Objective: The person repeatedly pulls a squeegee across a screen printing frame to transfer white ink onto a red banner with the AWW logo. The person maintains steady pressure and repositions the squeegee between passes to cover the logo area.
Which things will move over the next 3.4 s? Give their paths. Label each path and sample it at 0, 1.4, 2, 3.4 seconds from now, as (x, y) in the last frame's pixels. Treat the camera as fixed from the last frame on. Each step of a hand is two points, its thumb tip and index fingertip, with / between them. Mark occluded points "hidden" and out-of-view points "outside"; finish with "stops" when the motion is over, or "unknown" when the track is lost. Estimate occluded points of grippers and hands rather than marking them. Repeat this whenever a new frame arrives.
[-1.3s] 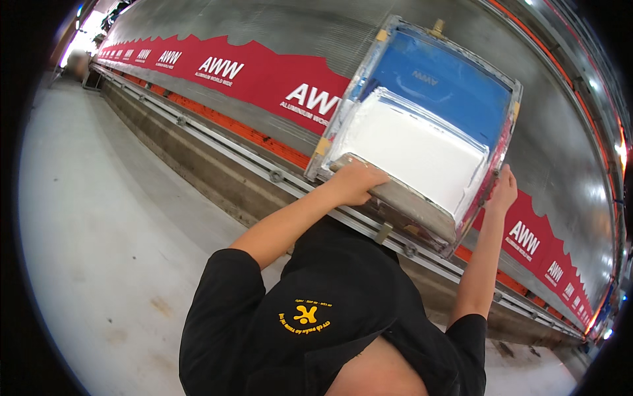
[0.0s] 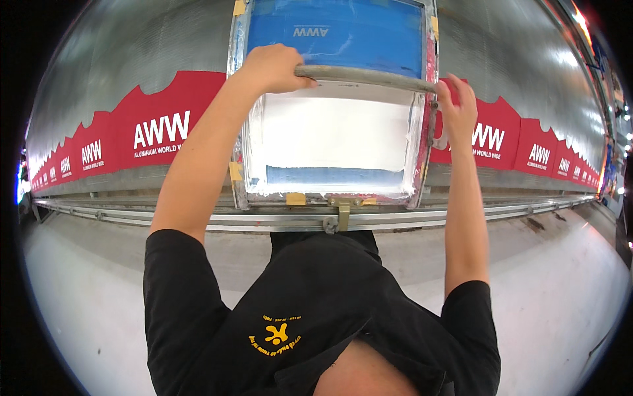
long wooden squeegee: (348, 77) (342, 72) (340, 166) (335, 166)
left hand: (310, 87)/(296, 74) (313, 87)/(283, 77) (308, 171)/(282, 159) (303, 182)/(279, 161)
right hand: (432, 84)/(444, 77) (402, 89)/(423, 86) (387, 168)/(403, 160) (394, 159)/(407, 153)

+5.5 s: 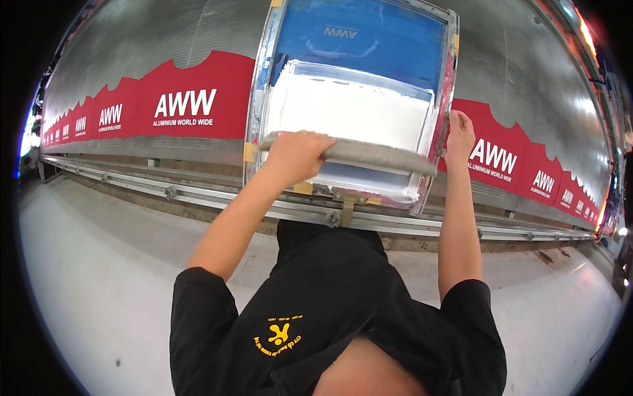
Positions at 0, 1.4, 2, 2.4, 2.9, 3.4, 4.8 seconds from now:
long wooden squeegee: (351, 153) (351, 191) (367, 72) (361, 96) (370, 69) (357, 146) (356, 140)
left hand: (322, 157)/(332, 141) (302, 191)/(305, 168) (340, 78)/(313, 64) (333, 100)/(308, 87) (338, 78)/(310, 64) (326, 144)/(302, 134) (327, 147)/(335, 132)
right hand: (454, 111)/(454, 110) (399, 206)/(403, 192) (418, 93)/(437, 92) (411, 114)/(429, 109) (415, 96)/(437, 94) (401, 157)/(419, 153) (462, 116)/(459, 117)

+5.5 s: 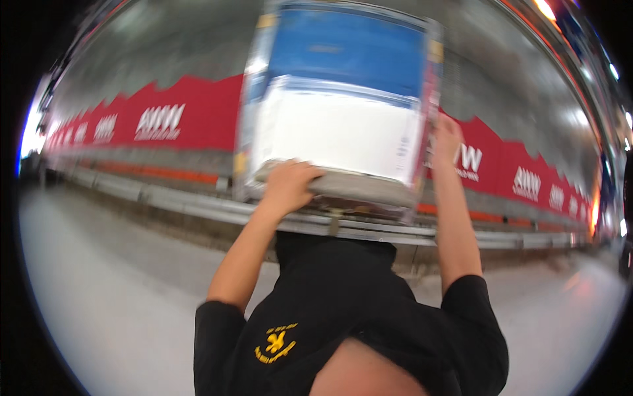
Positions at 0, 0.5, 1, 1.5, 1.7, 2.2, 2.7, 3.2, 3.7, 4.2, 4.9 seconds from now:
long wooden squeegee: (338, 186) (359, 137) (369, 82) (358, 116) (351, 161) (353, 132) (360, 76) (356, 121) (361, 88) (346, 151) (357, 79)
metal screen printing frame with blue mesh: (340, 105) (359, 100) (355, 105) stops
left hand: (310, 187)/(324, 171) (337, 139)/(344, 130) (340, 83)/(333, 75) (330, 117)/(315, 109) (310, 163)/(310, 149) (322, 139)/(300, 125) (337, 79)/(318, 69) (325, 124)/(303, 113) (335, 92)/(317, 82) (317, 157)/(300, 141) (324, 81)/(318, 73)
right hand: (442, 115)/(440, 115) (441, 113)/(441, 115) (434, 97)/(440, 98) (399, 129)/(407, 122) (397, 175)/(399, 164) (396, 150)/(410, 143) (397, 92)/(414, 91) (394, 134)/(412, 129) (399, 106)/(414, 102) (380, 167)/(402, 161) (442, 107)/(442, 113)

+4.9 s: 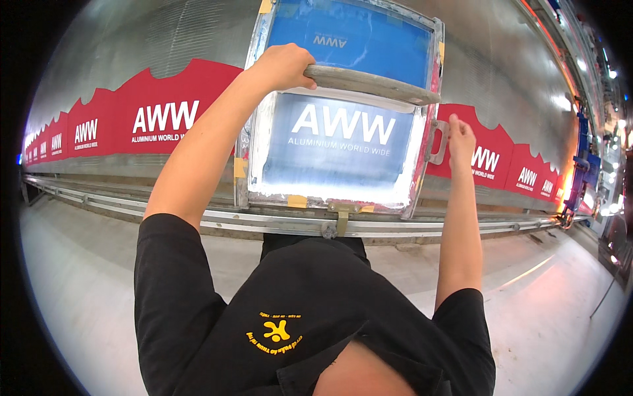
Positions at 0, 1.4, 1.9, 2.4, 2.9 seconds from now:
long wooden squeegee: (358, 84) (356, 195) (370, 94) (363, 77) (356, 179)
metal screen printing frame with blue mesh: (344, 101) (351, 112) (352, 101) stops
left hand: (314, 87)/(304, 75) (325, 206)/(335, 187) (339, 100)/(337, 93) (327, 82)/(302, 72) (303, 187)/(297, 165)
right hand: (452, 114)/(449, 118) (455, 115)/(450, 117) (449, 109)/(448, 111) (409, 93)/(426, 89) (403, 193)/(412, 181)

